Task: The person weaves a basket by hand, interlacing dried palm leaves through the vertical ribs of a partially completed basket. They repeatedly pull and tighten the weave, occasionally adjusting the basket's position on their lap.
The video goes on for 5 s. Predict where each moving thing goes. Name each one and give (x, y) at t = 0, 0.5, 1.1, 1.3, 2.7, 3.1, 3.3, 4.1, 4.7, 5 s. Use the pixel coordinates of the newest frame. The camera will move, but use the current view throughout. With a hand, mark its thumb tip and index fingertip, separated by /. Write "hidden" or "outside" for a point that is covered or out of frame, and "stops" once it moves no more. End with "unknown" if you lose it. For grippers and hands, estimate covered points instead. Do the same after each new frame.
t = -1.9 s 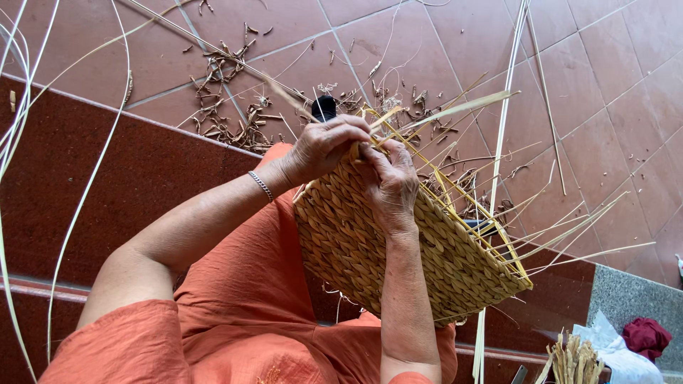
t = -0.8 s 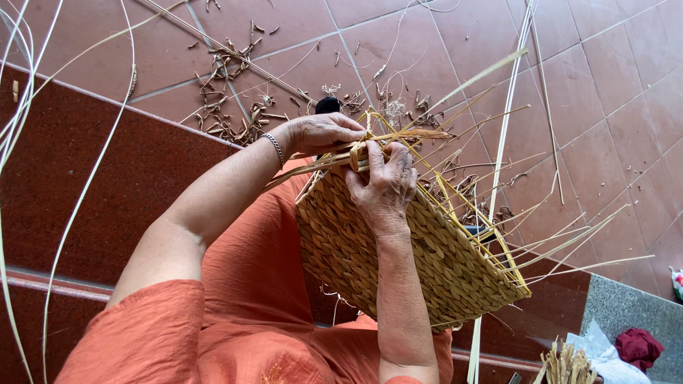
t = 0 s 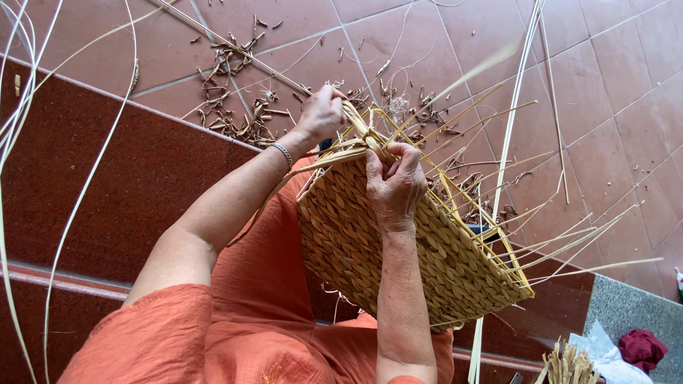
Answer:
dried leaf weaving strands: (356, 126) (343, 111) (349, 121) (354, 123) (371, 140) (361, 137) (356, 125) (367, 143) (374, 172) (375, 177)
left hand: (342, 98)/(349, 102) (317, 85)/(324, 82) (294, 63)/(305, 91) (349, 101)/(347, 125) (353, 175)/(338, 143) (361, 141)/(365, 132) (358, 126)/(362, 126) (366, 118)/(363, 135) (373, 124)/(371, 122) (389, 138)/(373, 139)
right hand: (372, 155)/(391, 153) (378, 149)/(392, 146) (375, 142)/(390, 148) (378, 143)/(393, 148) (388, 152)/(391, 157) (387, 153)/(393, 164) (387, 155)/(393, 167) (361, 170)/(369, 176) (398, 135)/(399, 140) (398, 155)/(401, 153)

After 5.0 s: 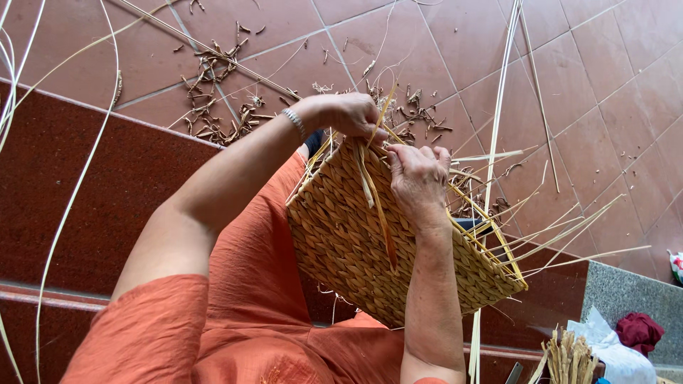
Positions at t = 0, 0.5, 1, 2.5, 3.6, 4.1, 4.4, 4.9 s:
dried leaf weaving strands: (367, 176) (364, 182) (360, 183) (348, 165) (346, 172) (346, 160) (343, 152) (352, 156)
left hand: (379, 136)/(363, 138) (383, 157)/(383, 155) (371, 180)/(372, 176) (330, 99)/(338, 103) (312, 146)/(342, 115) (341, 135)/(346, 132) (349, 132)/(352, 126) (354, 155)/(364, 144)
right hand: (388, 152)/(392, 151) (387, 186)/(388, 177) (376, 199)/(381, 181) (377, 171)/(385, 177) (354, 171)/(361, 159) (364, 180)/(367, 175) (350, 192)/(342, 178) (363, 178)/(374, 158)

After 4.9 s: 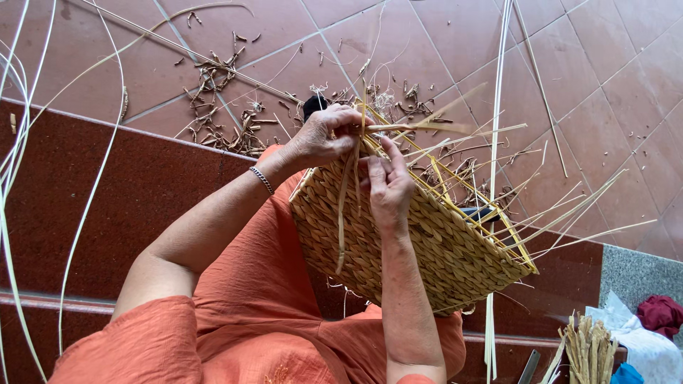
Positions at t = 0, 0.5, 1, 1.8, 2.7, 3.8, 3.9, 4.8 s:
dried leaf weaving strands: (357, 139) (370, 148) (370, 178) (382, 155) (377, 159) (385, 164) stops
left hand: (360, 137)/(369, 125) (361, 143)/(355, 136) (370, 125)/(371, 109) (364, 154)/(387, 152) (358, 162)/(363, 155) (375, 139)/(387, 116) (375, 141)/(388, 123) (379, 162)/(398, 163)
right hand: (371, 160)/(381, 139) (380, 149)/(388, 155) (375, 169)/(372, 175) (390, 168)/(392, 155) (392, 162)/(398, 161) (393, 172)/(403, 179) (395, 174)/(408, 175) (394, 168)/(400, 163)

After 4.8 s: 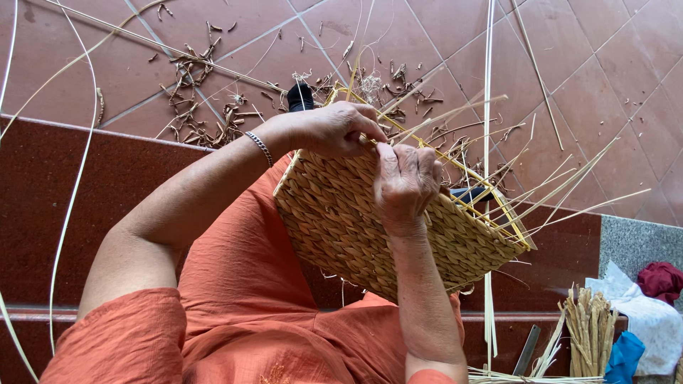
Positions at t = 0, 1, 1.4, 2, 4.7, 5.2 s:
dried leaf weaving strands: (374, 143) (380, 149) (367, 158) (372, 153) hidden hidden
left hand: (364, 144)/(384, 144) (367, 166)/(374, 158) (360, 156)/(360, 148) (376, 119)/(373, 112) unknown
right hand: (379, 149)/(385, 143) (385, 152)/(389, 152) (375, 148)/(385, 154) (388, 165)/(403, 181) outside outside

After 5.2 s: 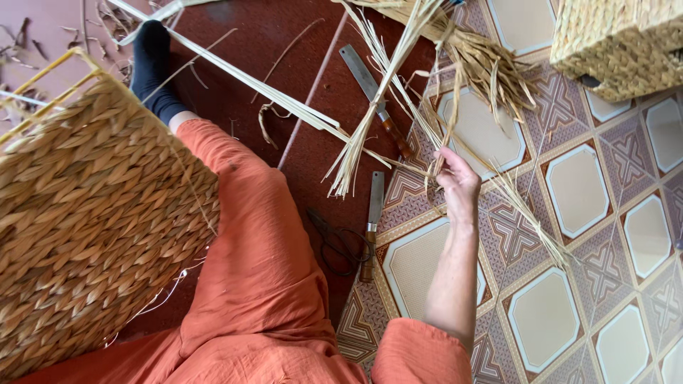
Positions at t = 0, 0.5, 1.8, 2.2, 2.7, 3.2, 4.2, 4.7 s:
partly woven basket: hidden (34, 244) outside outside outside outside outside outside
curled dried leaf strip: (442, 155) (314, 179) (9, 213) outside outside (1, 188) (34, 225) outside
right hand: (440, 174)/(442, 149) (307, 180)/(311, 174) outside outside outside outside outside outside

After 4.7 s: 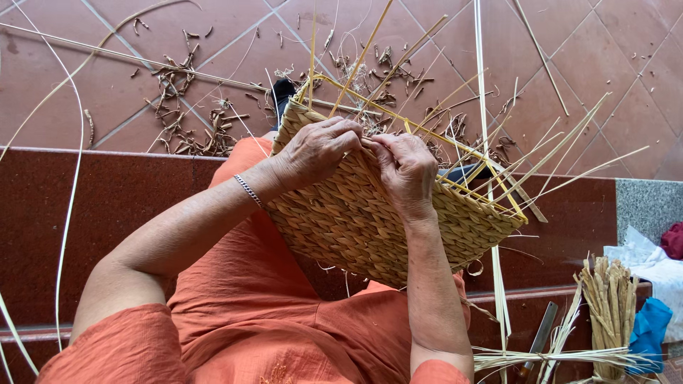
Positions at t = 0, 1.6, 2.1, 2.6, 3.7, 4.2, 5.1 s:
partly woven basket: (384, 188) hidden hidden (380, 226) (378, 191) (379, 187) (377, 185)
long straight dried leaf strip: hidden outside outside outside (422, 202) (400, 181) (394, 166)
right hand: (371, 143)/(375, 135) outside outside outside (389, 174)/(396, 175) (354, 142)/(367, 145) (358, 162)/(368, 153)

